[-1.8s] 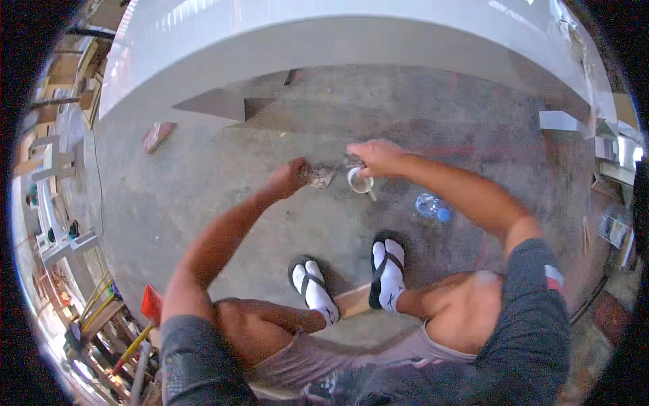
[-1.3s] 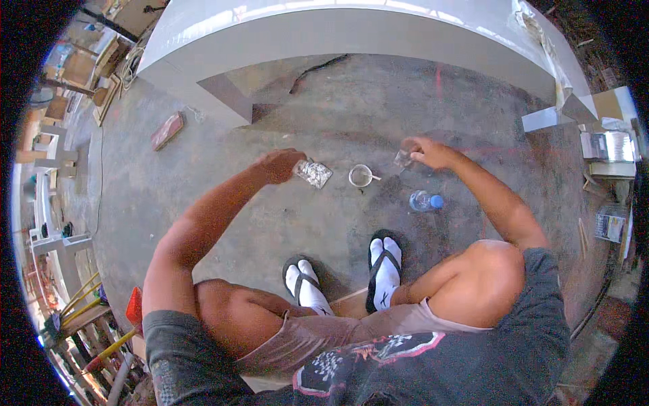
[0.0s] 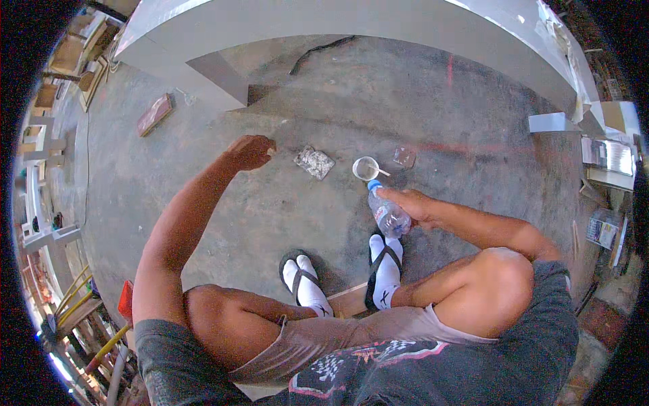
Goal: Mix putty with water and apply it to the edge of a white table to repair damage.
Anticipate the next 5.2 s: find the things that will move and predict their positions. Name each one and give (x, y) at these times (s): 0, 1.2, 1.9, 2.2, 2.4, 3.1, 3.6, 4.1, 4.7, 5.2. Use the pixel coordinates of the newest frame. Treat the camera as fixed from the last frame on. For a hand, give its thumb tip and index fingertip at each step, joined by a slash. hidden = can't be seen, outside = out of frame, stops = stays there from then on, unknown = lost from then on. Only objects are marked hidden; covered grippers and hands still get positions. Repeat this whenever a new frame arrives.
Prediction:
clear water bottle with blue cap: (388, 211) (380, 213) (396, 195) (425, 142) stops
putty-smeared flat plate: (314, 162) (314, 162) (314, 162) (311, 173) (307, 172) (305, 171) (303, 171) stops
small rusty scraper blade: (405, 157) (405, 157) (405, 157) (405, 157) (405, 157) (365, 164) (271, 195) (295, 179) (297, 177) (300, 175)
left hand: (268, 159)/(272, 149) (273, 166)/(278, 156) (287, 167)/(300, 153) (293, 171)/(307, 157) (293, 176)/(299, 158) (293, 173)/(301, 160) (286, 188)/(299, 166) (285, 193)/(301, 167) (276, 194)/(302, 168) (276, 193)/(301, 166)
right hand: (379, 191)/(377, 213) (369, 199)/(373, 217) (397, 205)/(398, 185) (421, 148)/(433, 133) (414, 158)/(427, 148) (387, 165)/(393, 150) (315, 185)/(322, 182) (319, 174)/(330, 176) (316, 171)/(326, 174) (315, 172)/(324, 174)

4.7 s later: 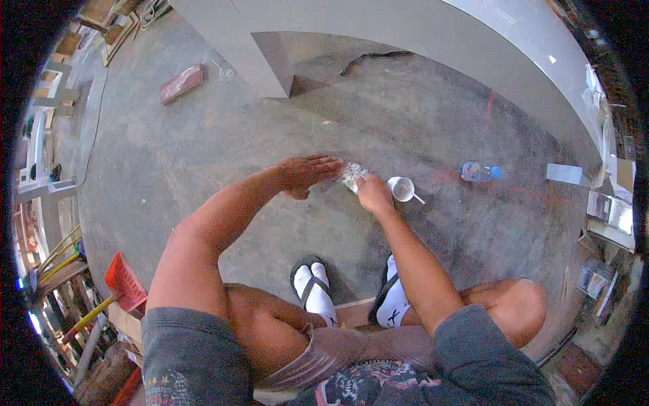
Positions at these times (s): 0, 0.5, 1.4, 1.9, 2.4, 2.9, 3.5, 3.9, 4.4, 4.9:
small plastic mixing cup: (401, 189) (401, 189) (401, 189) (401, 189) (401, 189) (401, 189) (401, 189) (400, 180) (403, 164) (403, 173)
thin stirring stick: (417, 198) (417, 198) (417, 198) (417, 198) (417, 198) (417, 198) (417, 198) (417, 198) (424, 196) (449, 191)
putty-smeared flat plate: (352, 176) (349, 176) (346, 175) (345, 175) (340, 177) (342, 177) (374, 193) stops
small rusty scraper blade: (356, 184) (356, 180) (354, 178) (350, 179) (345, 177) (344, 171) (416, 178) (432, 212) stops
left hand: (303, 193)/(341, 169) (303, 191)/(340, 167) (306, 191)/(341, 167) (305, 194)/(341, 170) (305, 192)/(338, 167) (309, 185)/(338, 165) (385, 188)/(407, 178) (392, 193)/(401, 162) (399, 184)/(404, 154) (404, 224)/(426, 148)
right hand: (355, 176)/(363, 181) (353, 176)/(361, 180) (356, 172)/(360, 175) (351, 167)/(357, 172) (346, 165)/(350, 173) (343, 156)/(348, 164) (420, 173)/(426, 173) (433, 213)/(436, 201) (428, 177)/(429, 164) (478, 217)/(501, 202)

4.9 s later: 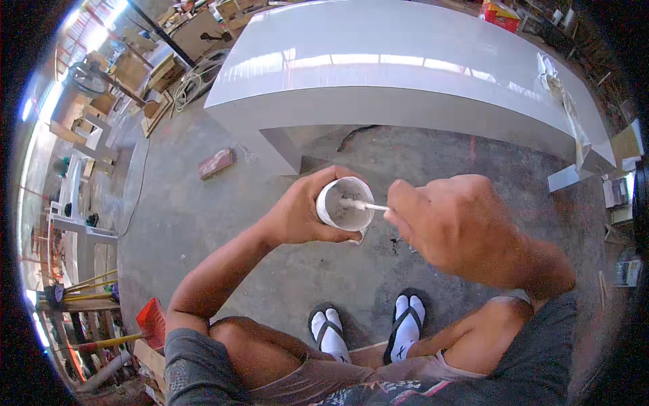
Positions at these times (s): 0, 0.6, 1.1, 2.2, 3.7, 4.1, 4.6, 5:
thin stirring stick: (367, 206) (345, 205) (347, 205) hidden (357, 205) stops
left hand: (358, 241)/(363, 187) (345, 230)/(356, 181) (345, 231)/(359, 184) (357, 233)/(366, 184) (360, 230)/(365, 180) (358, 222)/(362, 173) stops
right hand: (399, 221)/(409, 204) (380, 219)/(375, 204) (375, 224)/(373, 208) (368, 204)/(379, 191) (379, 219)/(381, 205) (377, 218)/(388, 203) (376, 205)/(385, 189) (379, 211)/(390, 199)

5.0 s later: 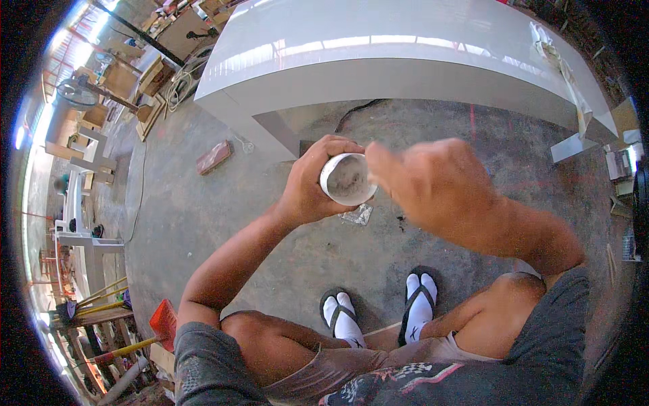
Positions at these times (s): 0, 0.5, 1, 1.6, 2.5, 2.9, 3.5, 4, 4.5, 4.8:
small plastic mixing cup: (348, 179) (351, 179) (360, 191) (359, 194) (355, 218) (357, 207) (349, 190) (348, 190) (346, 184) (345, 178)
thin stirring stick: (360, 177) (364, 163) (359, 178) (357, 179) hidden hidden (352, 189) hidden hidden hidden
left hand: (364, 199)/(358, 151) (370, 209)/(363, 158) (370, 224)/(373, 174) (366, 233)/(373, 186) (360, 251)/(374, 208) (361, 237)/(373, 195) (355, 214)/(361, 163) (351, 211)/(358, 163) (346, 203)/(354, 155) (350, 201)/(351, 152)
right hand: (381, 184)/(392, 170) (382, 176)/(396, 157) (386, 191)/(392, 167) (396, 195)/(385, 175) (383, 210)/(377, 197) (391, 206)/(383, 196) (385, 197)/(380, 183) (378, 193)/(376, 179) (376, 201)/(371, 187) (372, 180)/(373, 165)

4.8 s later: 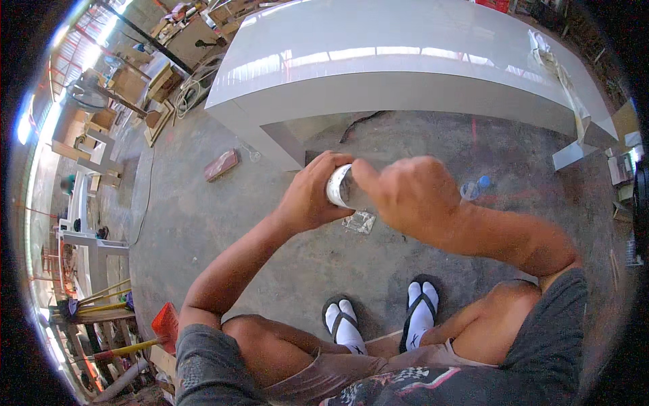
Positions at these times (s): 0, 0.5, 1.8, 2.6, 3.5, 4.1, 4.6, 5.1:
small plastic mixing cup: (348, 187) (345, 186) (340, 188) (337, 181) (321, 181) (295, 231) (294, 232) (307, 227)
thin stirring stick: hidden hidden hidden (341, 189) (358, 184) (371, 219) stops
left hand: (353, 209)/(354, 161) (354, 203)/(352, 158) (355, 205)/(347, 159) (348, 187)/(333, 143) (331, 193)/(317, 159) (299, 244)/(291, 218) (298, 245)/(292, 218) (311, 242)/(308, 214)
right hand: (373, 188)/(374, 174) (366, 195)/(371, 180) (374, 187)/(372, 171) (356, 188)/(367, 185) (370, 182)/(375, 190) (375, 220)/(378, 216) stops

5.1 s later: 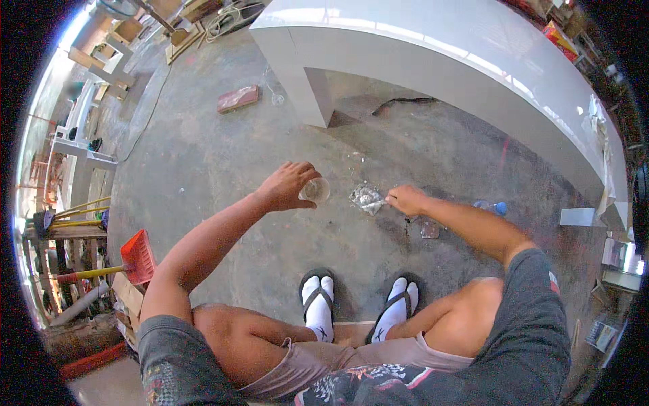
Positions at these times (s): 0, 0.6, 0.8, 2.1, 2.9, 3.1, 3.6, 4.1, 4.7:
small plastic mixing cup: (314, 190) (348, 177) (328, 171) (320, 181) (320, 181) (320, 181) (320, 181) (320, 181) hidden
thin stirring stick: (376, 203) (365, 171) (333, 176) (333, 176) (333, 176) (333, 176) (333, 176) (333, 176) hidden
small rusty scraper blade: (430, 229) (430, 229) (430, 229) (386, 199) (375, 195) (377, 192) (434, 206) (470, 229) (550, 271)
left hand: (313, 206)/(320, 176) (345, 196)/(350, 165) (329, 187)/(333, 160) (275, 180)/(274, 181) (270, 201)/(267, 201) (283, 196)/(277, 195) (331, 178)/(338, 178) (542, 216)/(564, 208) (586, 154)/(588, 144)
right hand: (386, 203)/(390, 201) (376, 162)/(379, 152) (412, 192)/(416, 182) (387, 203)/(384, 191) (381, 202)/(381, 199) (387, 197)/(385, 195) (437, 198)/(426, 192) (469, 227)/(454, 216) (547, 270)/(548, 263)

